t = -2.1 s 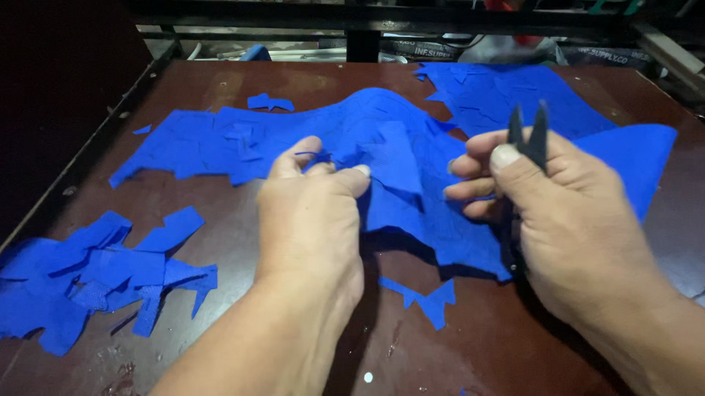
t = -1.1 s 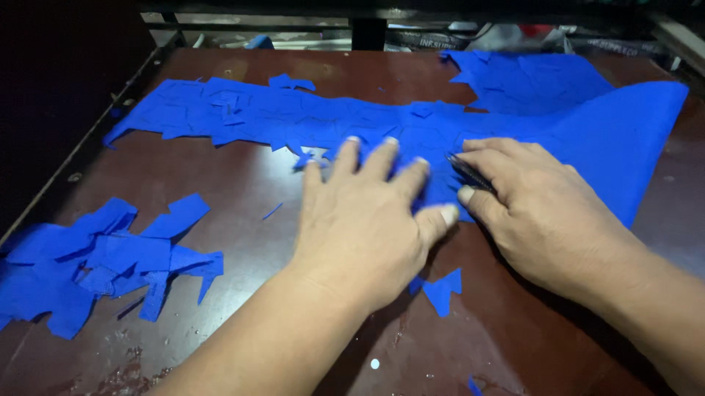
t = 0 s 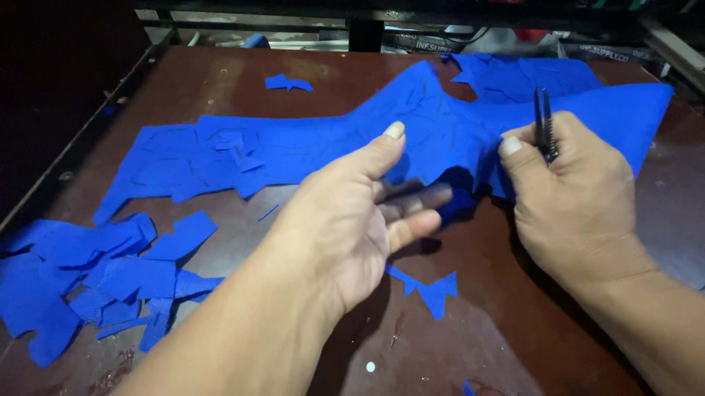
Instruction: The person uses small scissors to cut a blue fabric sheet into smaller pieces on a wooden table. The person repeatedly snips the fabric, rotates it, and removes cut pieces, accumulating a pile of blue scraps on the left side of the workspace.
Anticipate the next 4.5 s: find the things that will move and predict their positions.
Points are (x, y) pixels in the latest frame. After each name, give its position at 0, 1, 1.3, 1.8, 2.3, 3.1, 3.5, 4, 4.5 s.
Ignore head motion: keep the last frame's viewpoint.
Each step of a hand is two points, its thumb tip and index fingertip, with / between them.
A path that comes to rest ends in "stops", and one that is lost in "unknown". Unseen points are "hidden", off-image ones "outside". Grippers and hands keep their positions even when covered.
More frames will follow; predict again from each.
small black scissors: (544, 132) (531, 140) (519, 152) (455, 254) (450, 235) (435, 204) (436, 206) (441, 212) (453, 215)
large blue fabric sheet: (424, 137) (398, 141) (402, 138) (411, 131) (410, 121) (399, 127) (396, 126) (397, 124) (402, 127)
left hand: (402, 127)/(414, 147) (323, 93)/(371, 90) (369, 123)/(370, 118) (371, 125)/(357, 124) (392, 141)/(373, 130) (394, 142)/(371, 144) (403, 147)/(380, 150) (411, 153)/(387, 148) (416, 153)/(397, 158)
right hand: (517, 141)/(512, 150) (506, 141)/(494, 135) (491, 150)/(483, 143) (425, 190)/(398, 232) (437, 177)/(401, 207) (430, 166)/(399, 198) (433, 165)/(405, 195) (433, 163)/(421, 223) (446, 155)/(431, 215)

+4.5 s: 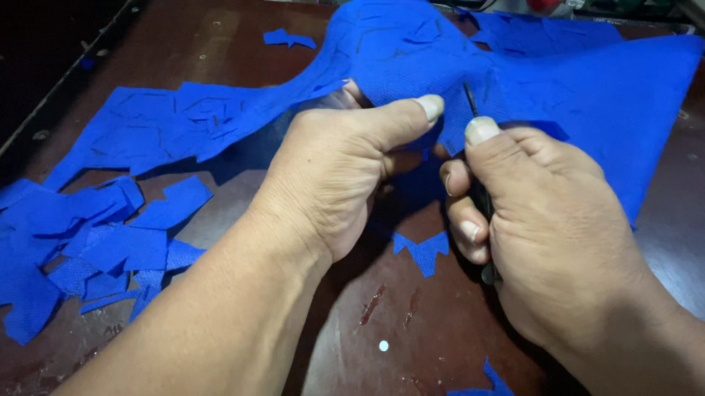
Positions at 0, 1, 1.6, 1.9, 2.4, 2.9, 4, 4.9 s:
small black scissors: (478, 181) (483, 178) (481, 174) (479, 177) (482, 184) (481, 181) (513, 144) (478, 173)
large blue fabric sheet: (430, 72) (435, 64) (433, 65) (432, 66) (436, 64) (433, 67) (429, 97) (410, 86)
left hand: (443, 105)/(421, 110) (452, 113)/(453, 118) (458, 119)/(455, 126) (459, 119)/(457, 149) (456, 119)/(452, 138) (460, 121)/(464, 164) (410, 98)/(369, 106) (374, 69)/(338, 62)
right hand: (473, 112)/(453, 181) (487, 100)/(467, 161) (496, 96)/(475, 145) (495, 103)/(479, 138) (497, 107)/(470, 150) (492, 108)/(482, 144) (511, 100)/(483, 124) (455, 123)/(418, 157)

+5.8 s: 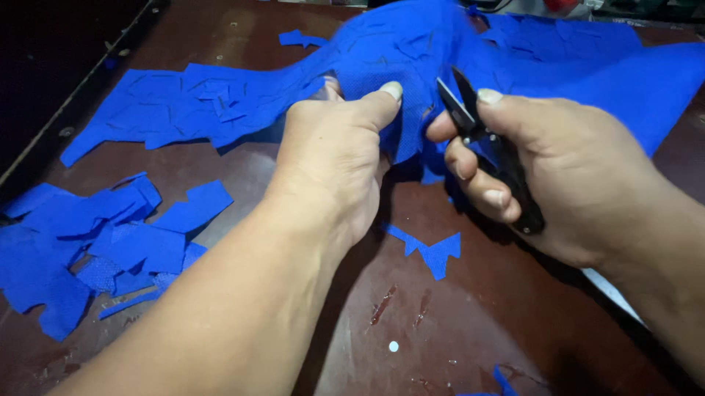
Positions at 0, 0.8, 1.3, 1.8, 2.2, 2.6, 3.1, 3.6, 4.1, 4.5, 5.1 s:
small black scissors: (490, 152) (477, 159) (485, 153) (481, 154) (484, 155) (485, 155) (483, 157) (482, 150) stops
large blue fabric sheet: (419, 75) (430, 65) (435, 65) (435, 64) (439, 62) (441, 63) (441, 65) (447, 59) (452, 62) (453, 62) (457, 48)
left hand: (398, 83)/(365, 75) (393, 74)/(365, 75) (406, 79)/(379, 77) (414, 93)/(391, 83) (425, 95)/(388, 77) (427, 92)/(394, 88) (426, 94)/(385, 80) (434, 103)/(393, 92) (440, 108)/(398, 102) (440, 108)/(401, 105) (439, 102)/(411, 100)
right hand: (475, 102)/(437, 131) (461, 102)/(424, 147) (466, 100)/(431, 137) (463, 101)/(436, 138) (470, 103)/(442, 135) (471, 102)/(446, 134) (464, 107)/(443, 136) (465, 103)/(473, 149) (462, 100)/(466, 141) (463, 100)/(473, 141) (463, 98)/(472, 146)

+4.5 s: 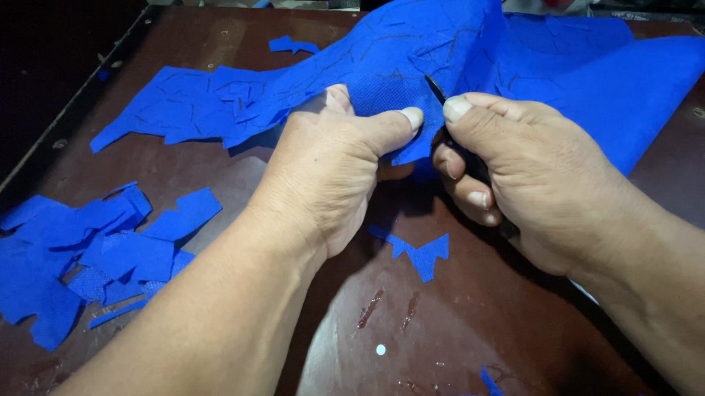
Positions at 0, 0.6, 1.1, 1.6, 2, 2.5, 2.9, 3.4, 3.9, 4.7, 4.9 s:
small black scissors: (465, 152) (468, 149) (468, 151) (466, 152) (464, 154) (507, 116) (498, 94) (496, 73) (472, 67) (471, 72) (463, 70)
large blue fabric sheet: (432, 66) (435, 54) (435, 57) (435, 61) (432, 60) (413, 60) (410, 51) (396, 52) (380, 49) (376, 53) (373, 52)
left hand: (420, 112)/(383, 109) (419, 106)/(393, 104) (420, 108)/(397, 100) (420, 109)/(394, 102) (415, 105)/(389, 96) (394, 77)/(386, 75) (398, 81)/(387, 74) (381, 76)/(385, 66) (353, 64)/(346, 59) (357, 63)/(359, 59) (360, 67)/(361, 69)
right hand: (445, 102)/(456, 143) (445, 101)/(456, 148) (449, 97)/(454, 161) (446, 103)/(454, 146) (442, 103)/(453, 159) (462, 75)/(443, 138) (452, 73)/(442, 127) (458, 44)/(432, 105) (428, 37)/(414, 92) (422, 38)/(418, 109) (413, 41)/(408, 109)

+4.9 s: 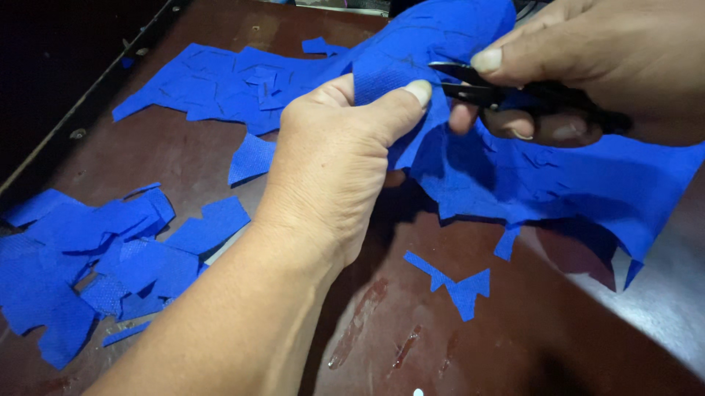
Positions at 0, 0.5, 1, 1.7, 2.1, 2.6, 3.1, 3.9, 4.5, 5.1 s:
small black scissors: (523, 97) (498, 89) (489, 85) (442, 67) (432, 67) (419, 79) (418, 86) (510, 120) (521, 180) (516, 192)
large blue fabric sheet: (441, 72) (437, 89) (439, 91) (445, 105) (449, 110) (459, 128) (485, 144) (460, 180) stops
small angular blue fabric piece: hidden hidden hidden hidden hidden hidden (441, 144) (435, 93) (443, 102) (425, 87)
left hand: (426, 87)/(427, 89) (422, 82)/(418, 100) (424, 84)/(417, 96) (425, 82)/(412, 109) (427, 83)/(417, 105) (443, 102)/(403, 128) (459, 122)/(431, 121) (455, 114)/(425, 111) (442, 111)/(420, 132) (435, 104)/(415, 106)
right hand: (473, 61)/(456, 130) (459, 56)/(457, 114) (454, 62)/(467, 118) (449, 67)/(491, 114) (441, 66)/(490, 118) (431, 79)/(463, 122) (429, 76)/(498, 119) (449, 110)/(473, 102) (516, 123)/(473, 142) (503, 134)/(468, 152)

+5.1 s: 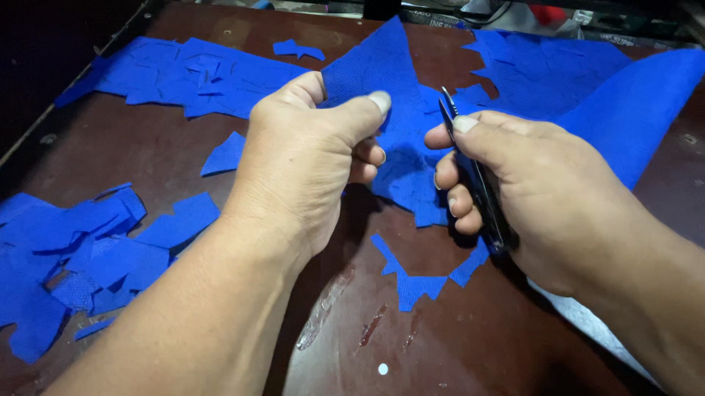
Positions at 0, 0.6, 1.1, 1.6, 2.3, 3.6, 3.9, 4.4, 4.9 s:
small black scissors: (471, 176) (474, 178) (475, 176) (475, 172) (464, 174) (466, 173) (464, 170) (465, 127) (476, 160)
small angular blue fabric piece: (377, 79) (395, 86) (409, 116) (398, 110) (405, 122) (409, 129) (410, 129) (418, 137) (408, 85)
left hand: (388, 95)/(369, 97) (402, 96)/(379, 128) (412, 138)/(377, 134) (396, 108)/(365, 118) (400, 120)/(382, 121) (416, 129)/(395, 124) (419, 132)/(397, 129) (400, 164)/(414, 108) (386, 106)/(382, 106)
right hand: (455, 121)/(427, 141) (469, 119)/(429, 148) (465, 117)/(447, 161) (471, 118)/(436, 147) (453, 129)/(451, 180) (455, 128)/(461, 184) (452, 128)/(464, 169) (425, 140)/(419, 134) (467, 79)/(444, 115)

